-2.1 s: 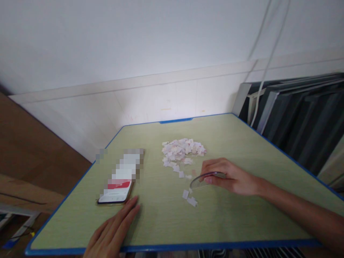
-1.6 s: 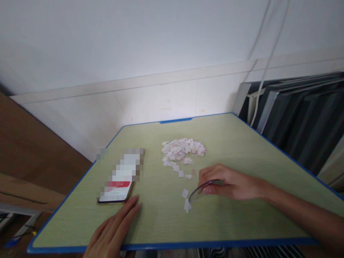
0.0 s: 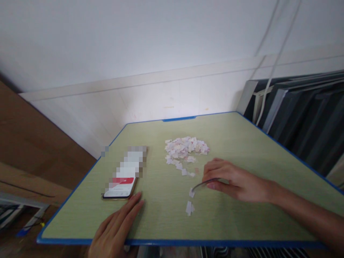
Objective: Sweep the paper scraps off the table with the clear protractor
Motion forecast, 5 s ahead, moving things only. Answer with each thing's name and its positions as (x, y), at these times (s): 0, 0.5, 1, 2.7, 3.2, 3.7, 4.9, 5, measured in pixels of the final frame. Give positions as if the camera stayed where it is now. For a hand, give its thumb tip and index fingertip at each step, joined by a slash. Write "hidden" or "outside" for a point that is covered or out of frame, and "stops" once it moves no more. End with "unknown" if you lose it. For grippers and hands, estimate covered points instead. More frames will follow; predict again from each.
clear plastic protractor: (207, 183) (213, 185) (216, 178) (216, 171) (195, 193) (204, 172) (209, 172) (205, 170)
small white paper scrap: (192, 193) (199, 198) (187, 206) (187, 206) (187, 206) hidden hidden hidden
right hand: (205, 185)/(204, 191) (207, 187)/(209, 195) (211, 176)/(210, 183) (214, 170)/(213, 176) (196, 196)/(192, 197) (206, 173)/(199, 175) (207, 173)/(200, 176) (205, 171)/(197, 172)

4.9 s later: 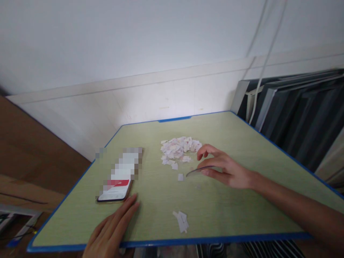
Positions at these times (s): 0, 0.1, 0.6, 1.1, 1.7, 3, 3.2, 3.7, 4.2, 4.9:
clear plastic protractor: (203, 171) (199, 169) (200, 173) (200, 170) (201, 170) (182, 196) (189, 194) (207, 191) (204, 160) (206, 155)
square white paper scrap: (181, 177) (181, 177) (186, 181) (186, 176) (186, 175) (168, 202) stops
right hand: (201, 172)/(195, 175) (199, 170)/(192, 172) (198, 173)/(193, 176) (198, 171)/(194, 175) (199, 170)/(197, 175) (184, 195)/(181, 197) (193, 193)/(188, 197) (204, 192)/(201, 198) (205, 162)/(200, 165) (205, 155)/(202, 157)

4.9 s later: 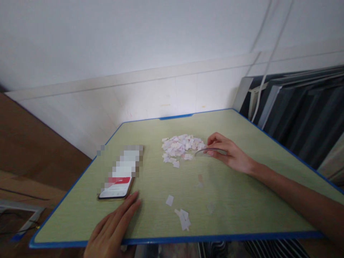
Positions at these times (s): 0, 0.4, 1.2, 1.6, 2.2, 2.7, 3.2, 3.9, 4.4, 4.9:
clear plastic protractor: (209, 153) (207, 155) (208, 153) (212, 152) (207, 157) (201, 156) (205, 151) (208, 151) (210, 153) (222, 155)
right hand: (208, 152)/(204, 155) (206, 155)/(203, 158) (206, 153)/(202, 156) (208, 151)/(207, 156) (205, 156)/(203, 161) (200, 156)/(196, 159) (204, 152)/(199, 155) (207, 150)/(203, 154) (209, 151)/(207, 156) (218, 151)/(222, 158)

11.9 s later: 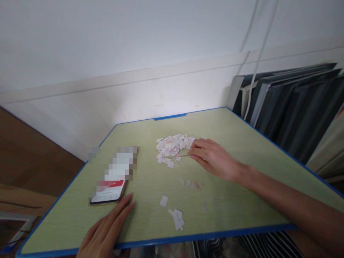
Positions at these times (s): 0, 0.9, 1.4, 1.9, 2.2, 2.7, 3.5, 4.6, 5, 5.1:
clear plastic protractor: (188, 154) (189, 158) (224, 173) (200, 141) (194, 149) (189, 152) (191, 149) (194, 157) (196, 161) (194, 158)
right hand: (191, 155)/(189, 159) (193, 155)/(192, 160) (221, 168)/(228, 172) (199, 138)/(201, 142) (189, 149)/(188, 153) (188, 149)/(188, 154) (191, 147)/(192, 151) (192, 153)/(196, 158) (194, 157)/(201, 161) (192, 155)/(199, 160)

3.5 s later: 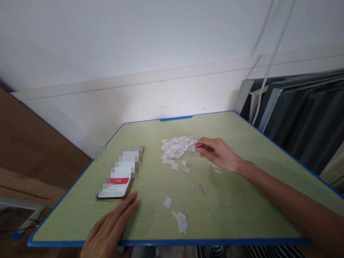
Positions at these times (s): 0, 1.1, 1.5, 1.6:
clear plastic protractor: (197, 151) (200, 160) (201, 164) (200, 161)
right hand: (197, 149)/(197, 154) (198, 156)/(202, 161) (200, 160)/(207, 165) (198, 158)/(204, 163)

